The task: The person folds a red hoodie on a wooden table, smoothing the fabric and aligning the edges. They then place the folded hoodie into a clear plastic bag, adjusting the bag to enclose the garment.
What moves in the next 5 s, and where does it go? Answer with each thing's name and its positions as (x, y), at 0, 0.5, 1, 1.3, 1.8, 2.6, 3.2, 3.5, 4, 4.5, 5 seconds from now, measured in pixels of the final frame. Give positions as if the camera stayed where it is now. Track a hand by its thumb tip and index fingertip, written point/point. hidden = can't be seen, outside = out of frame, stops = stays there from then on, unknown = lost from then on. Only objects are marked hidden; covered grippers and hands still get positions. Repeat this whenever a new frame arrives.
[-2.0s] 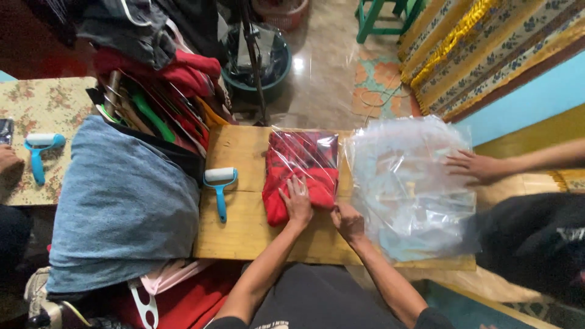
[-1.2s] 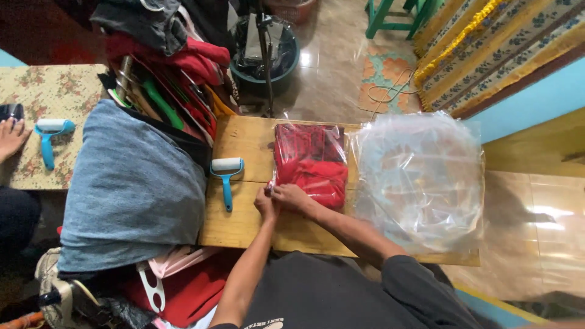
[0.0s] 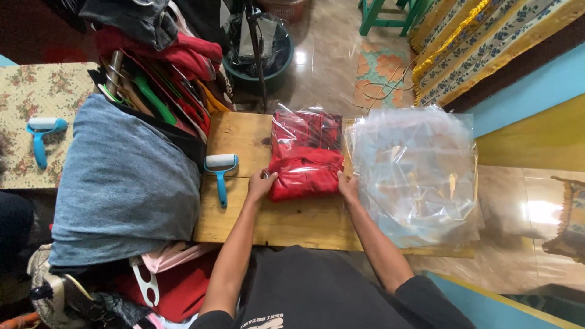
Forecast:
red hoodie with dark pattern: (306, 157) (304, 159) (305, 163) (305, 165) (307, 162) (308, 153) (307, 155) (301, 154) (296, 166) (298, 161) (297, 149)
clear plastic bag: (307, 151) (305, 155) (305, 161) (305, 163) (308, 157) (309, 148) (307, 152) (301, 155) (296, 165) (298, 162) (297, 157)
left hand: (280, 174)/(272, 168) (286, 200)/(275, 169) (284, 205)/(280, 206) (291, 210)/(264, 173) (288, 178)/(295, 179) (296, 162)/(298, 165) (284, 162)/(280, 162) (288, 165)/(275, 172) (270, 203)/(264, 199) (284, 195)/(284, 194) (282, 170)/(291, 169)
right hand: (336, 170)/(344, 174) (321, 194)/(335, 171) (331, 196)/(334, 198) (334, 194)/(340, 185) (344, 171)/(332, 169) (344, 193)/(356, 182) (275, 171)/(274, 170) (279, 179)/(279, 175) (322, 188)/(331, 192) (327, 197)/(335, 186) (330, 198)/(333, 193)

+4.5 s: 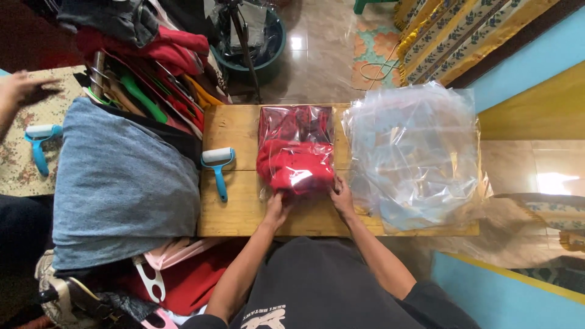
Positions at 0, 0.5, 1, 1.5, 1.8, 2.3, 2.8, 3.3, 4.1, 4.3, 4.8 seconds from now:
red hoodie with dark pattern: (295, 151) (293, 138) (294, 136) (294, 145) (294, 148) (293, 158) (302, 182) stops
clear plastic bag: (295, 152) (293, 147) (295, 145) (294, 148) (294, 148) (293, 158) (302, 182) stops
left hand: (283, 185)/(283, 185) (279, 161)/(288, 159) (296, 165)/(287, 168) (271, 165)/(262, 158) (278, 186)/(270, 168) (288, 171)/(281, 150) (268, 168)/(263, 160) (263, 166)/(264, 167) (289, 177)/(283, 158) (295, 189)/(290, 170) (297, 191)/(292, 172)
right hand: (327, 184)/(335, 173) (330, 186)/(332, 180) (323, 193)/(325, 195) (307, 165)/(315, 146) (307, 188)/(309, 168) (299, 165)/(302, 146) (311, 180)/(313, 165) (265, 145)/(254, 133) (301, 145)/(306, 131) (309, 173)/(313, 157) (339, 133)/(351, 124)

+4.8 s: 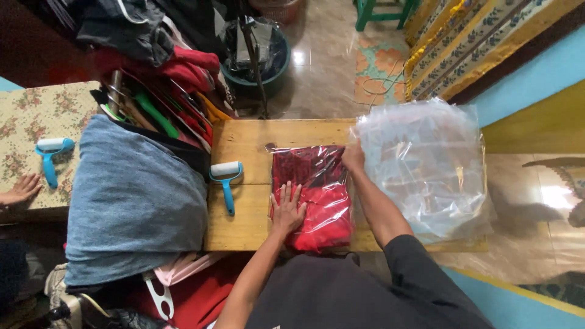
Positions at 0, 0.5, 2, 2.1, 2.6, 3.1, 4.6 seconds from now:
red hoodie with dark pattern: (311, 196) (312, 194) (300, 171) (301, 173) (300, 175) stops
clear plastic bag: (311, 196) (312, 194) (300, 170) (301, 172) (300, 175) stops
left hand: (306, 204)/(301, 185) (288, 203)/(276, 186) (268, 206)/(265, 208) (267, 211)/(265, 212) (303, 195)/(296, 173) stops
right hand: (346, 147)/(358, 137) (344, 152)/(353, 151) (343, 194)/(344, 196) (339, 200)/(341, 203) (312, 193)/(316, 174) (309, 194)/(318, 176) (303, 192)/(309, 174)

